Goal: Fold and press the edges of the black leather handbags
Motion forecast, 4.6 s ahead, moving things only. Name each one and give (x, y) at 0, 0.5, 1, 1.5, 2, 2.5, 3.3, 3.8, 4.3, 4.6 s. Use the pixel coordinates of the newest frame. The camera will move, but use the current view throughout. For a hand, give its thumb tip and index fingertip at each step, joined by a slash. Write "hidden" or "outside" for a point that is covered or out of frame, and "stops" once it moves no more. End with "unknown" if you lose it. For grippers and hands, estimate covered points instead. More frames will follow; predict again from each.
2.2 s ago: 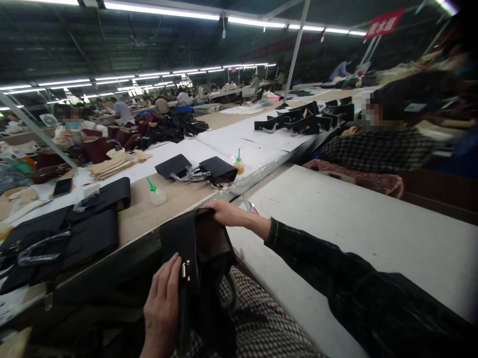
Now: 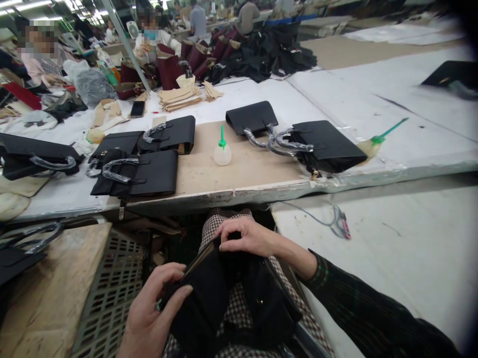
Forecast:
black leather handbag: (228, 293) (229, 298) (230, 294) (229, 294) (224, 295) (222, 303) (230, 307) (227, 305) (236, 293) (239, 289)
left hand: (185, 287)/(182, 279) (186, 293)/(192, 284) (188, 278)/(174, 282) (191, 280)/(187, 272) (188, 275)/(188, 267) (191, 278)/(191, 278) (215, 252)/(212, 268) (185, 293)/(197, 290) (226, 249)/(222, 254) (227, 251)/(226, 253)
right hand: (223, 250)/(227, 251) (227, 252)/(229, 254) (221, 247)/(228, 249) (220, 244)/(227, 246) (217, 242)/(226, 245) (216, 246)/(224, 248) (223, 245)/(230, 249) (225, 246)/(231, 248) (232, 248)/(235, 248) (241, 244)/(247, 247)

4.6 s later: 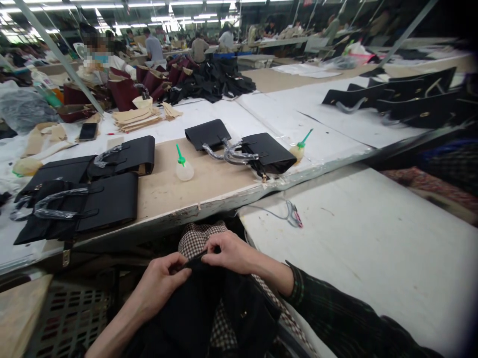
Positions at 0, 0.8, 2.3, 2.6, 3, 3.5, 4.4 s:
black leather handbag: (205, 308) (212, 309) (240, 328) (243, 335) (242, 337) (242, 332) (250, 340)
left hand: (191, 270)/(191, 273) (212, 260)/(204, 265) (224, 289)/(226, 291) (230, 298)/(226, 313) (253, 298)/(248, 307) unknown
right hand: (205, 259)/(211, 260) (214, 255)/(213, 242) (272, 292)/(258, 291) (274, 300)/(261, 298) (269, 296)/(260, 297) (274, 297)/(266, 302) (243, 297)/(249, 299)

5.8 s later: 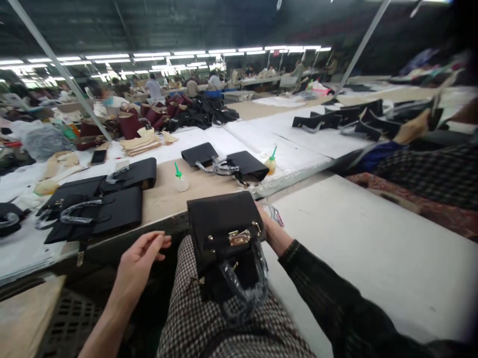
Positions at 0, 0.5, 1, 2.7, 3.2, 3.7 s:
black leather handbag: (226, 244) (227, 248) (213, 257) (185, 290) (177, 273) (179, 272)
left hand: (163, 236)/(165, 233) (190, 268)/(197, 258) (186, 281)/(186, 285) (155, 283)/(154, 290) (168, 269)/(163, 277) (167, 268)/(163, 268)

